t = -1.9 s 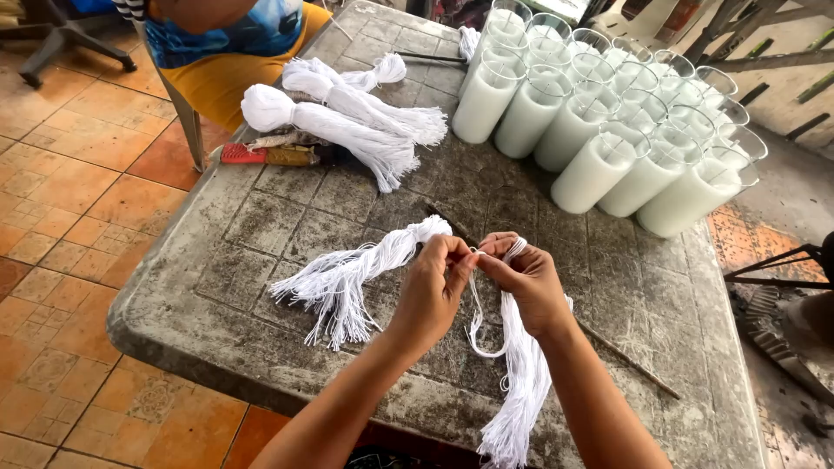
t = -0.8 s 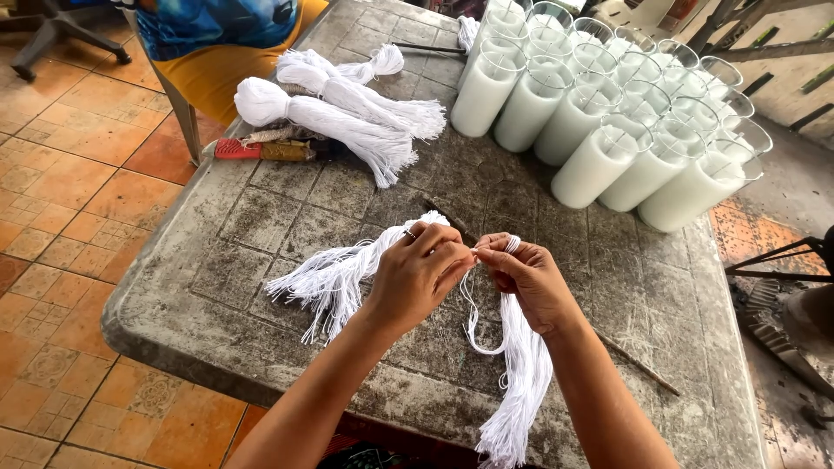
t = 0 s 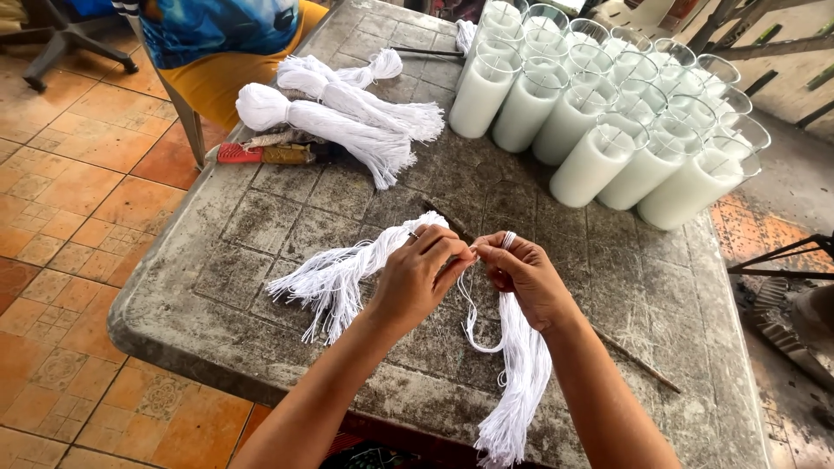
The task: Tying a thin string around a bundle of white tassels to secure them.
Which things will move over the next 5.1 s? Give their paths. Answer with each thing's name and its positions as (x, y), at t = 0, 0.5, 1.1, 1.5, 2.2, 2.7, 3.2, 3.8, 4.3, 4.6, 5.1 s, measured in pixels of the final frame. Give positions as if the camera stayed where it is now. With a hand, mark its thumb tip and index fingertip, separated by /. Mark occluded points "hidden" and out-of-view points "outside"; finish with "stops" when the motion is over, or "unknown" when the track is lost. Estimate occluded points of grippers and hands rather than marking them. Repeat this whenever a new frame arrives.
thin white string: (472, 254) (471, 256) (483, 241) (477, 238) (477, 259) (478, 258) (485, 263) (480, 248) (472, 253) (469, 247) (466, 246)
small looped bunch of white strings: (507, 240) (508, 243) (534, 231) (534, 228) (530, 254) (525, 251) (515, 255) (530, 246) (491, 245) stops
left hand: (469, 257)/(467, 258) (473, 259)/(469, 252) (428, 268)/(435, 247) (449, 252)/(455, 254) (451, 253)/(462, 248) (472, 270)/(478, 267) (489, 268)/(495, 252) (457, 249)/(459, 244) (474, 248)/(474, 246) (451, 233)/(454, 232) (449, 234)/(459, 231)
right hand: (480, 248)/(477, 250) (482, 246)/(481, 254) (499, 239)/(502, 232) (504, 239)/(504, 230) (497, 261)/(500, 259) (497, 262)/(500, 255) (488, 266)/(492, 260) (503, 255)/(506, 248) (468, 259)/(471, 250) (471, 257)/(475, 255) (471, 257)/(475, 257)

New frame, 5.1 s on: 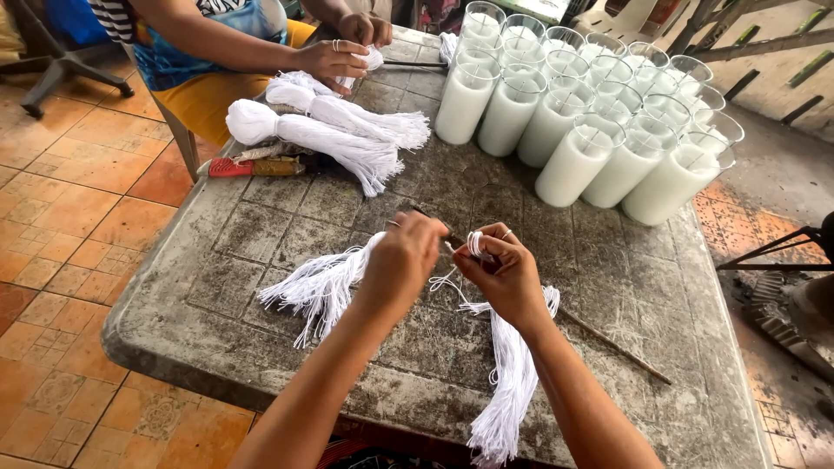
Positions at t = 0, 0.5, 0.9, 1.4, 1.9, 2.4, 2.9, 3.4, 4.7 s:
thin white string: (450, 249) (469, 254) (465, 248) (458, 242) stops
small looped bunch of white strings: (474, 244) (488, 257) (494, 248) (476, 244) (477, 234) (513, 233) (517, 229) (506, 236) (488, 238)
left hand: (433, 238)/(443, 235) (466, 254)/(468, 247) (454, 244)/(462, 243) (457, 251)/(464, 258) (464, 248)/(464, 253) (457, 254)/(464, 265) (458, 244)/(470, 254) (458, 246)/(465, 252) (455, 246)/(458, 243)
right hand: (455, 260)/(459, 259) (462, 265)/(466, 264) (469, 254)/(470, 246) (472, 245)/(479, 256) (472, 243)/(478, 248) (511, 233)/(478, 252) (497, 230)/(483, 262) (468, 243)/(468, 238) (470, 248)/(468, 246)

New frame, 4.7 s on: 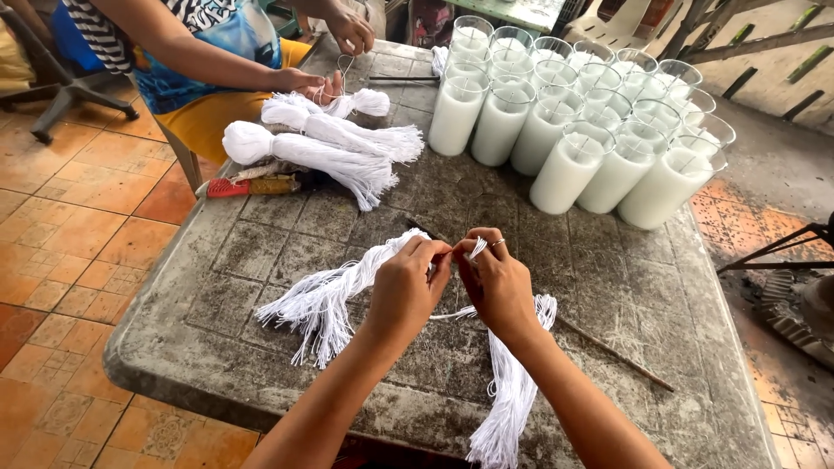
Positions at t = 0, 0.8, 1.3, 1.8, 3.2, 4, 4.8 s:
thin white string: (452, 251) (445, 253) (440, 258) (448, 272) (441, 262) (444, 259) (447, 265)

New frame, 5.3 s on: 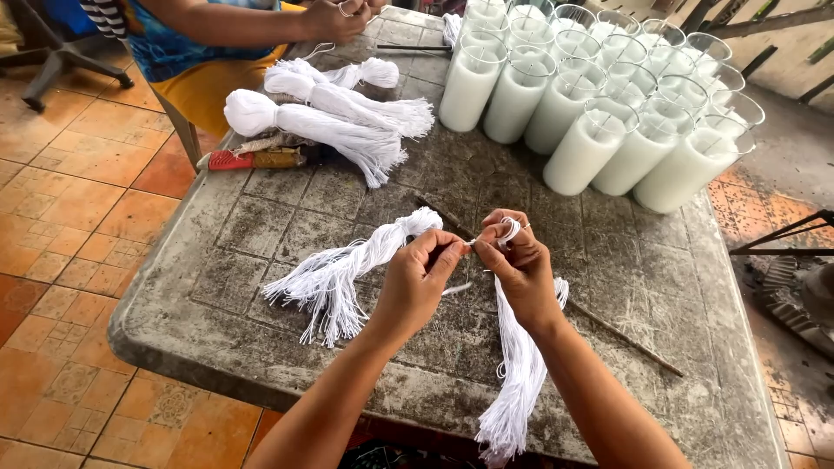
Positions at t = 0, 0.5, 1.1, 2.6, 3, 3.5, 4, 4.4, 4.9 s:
thin white string: (470, 244) (474, 245) (475, 242) (461, 270) (493, 212) (407, 302) (463, 261) (488, 265) (447, 266)
small looped bunch of white strings: (509, 231) (514, 233) (500, 233) (521, 236) (516, 225) (540, 236) (586, 282) (573, 255) (517, 251)
left hand: (458, 247)/(464, 253) (469, 249)/(469, 250) (470, 242)/(473, 244) (474, 226)/(492, 215) (497, 189)/(526, 177) (337, 349)/(353, 347) (459, 266)/(449, 268) (452, 286)/(456, 290) (416, 258)/(420, 256)
right hand: (478, 243)/(482, 245) (478, 248)/(482, 246) (483, 239)/(473, 250) (503, 241)/(491, 256) (487, 236)/(491, 190) (515, 267)/(510, 218) (570, 279)/(550, 283) (538, 235)/(530, 247) (463, 274)/(490, 282)

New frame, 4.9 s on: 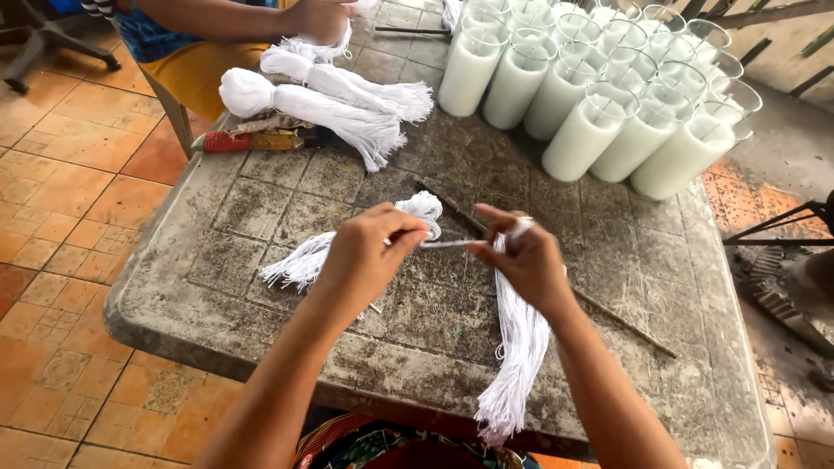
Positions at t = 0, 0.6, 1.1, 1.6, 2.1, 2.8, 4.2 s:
thin white string: (451, 244) (445, 240) (418, 266) (441, 237) (448, 257) (484, 234) (472, 237)
small looped bunch of white strings: (520, 229) (499, 197) (492, 209) (487, 214) (517, 224) (518, 227) (512, 238)
left hand: (421, 234)/(425, 232) (404, 225)/(401, 223) (424, 229)/(420, 230) (454, 251)/(464, 253) (469, 237)/(471, 230) (474, 227)/(473, 232) (457, 223)/(447, 220)
right hand: (467, 251)/(493, 260) (466, 260)/(469, 181) (448, 249)/(450, 220) (436, 245)/(437, 228) (471, 238)/(477, 231) (483, 241)/(485, 240) (485, 242)/(479, 246)

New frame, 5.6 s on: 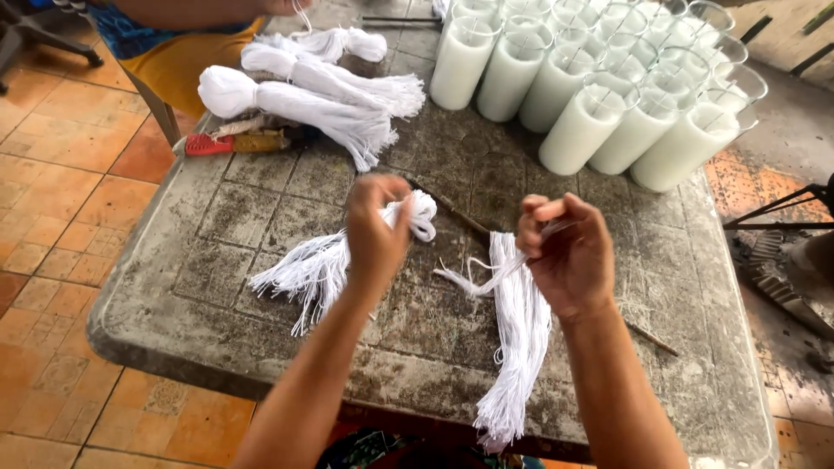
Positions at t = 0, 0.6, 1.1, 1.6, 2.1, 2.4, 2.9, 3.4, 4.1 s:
small looped bunch of white strings: (541, 237) (481, 218) (454, 217) (557, 185) (535, 214) (611, 189) (475, 255) (474, 265) (457, 260)
thin white string: hidden hidden hidden (474, 200) (472, 227) (491, 222) (438, 277) (420, 270) (426, 264)
left hand: (405, 196)/(401, 194) (406, 232)/(405, 213) (400, 227)/(398, 209) (395, 228)/(395, 213) (430, 203)/(460, 172) (413, 249)/(430, 233) (412, 277)/(406, 272) (404, 258)/(394, 252) (408, 267)/(398, 267)
right hand: (574, 203)/(542, 215) (444, 228)/(446, 220) (423, 228)/(425, 221) (516, 187)/(516, 187) (480, 243)/(479, 227) (567, 193)/(570, 188) (458, 289)/(461, 279) (457, 286)/(463, 282) (430, 283)/(427, 265)

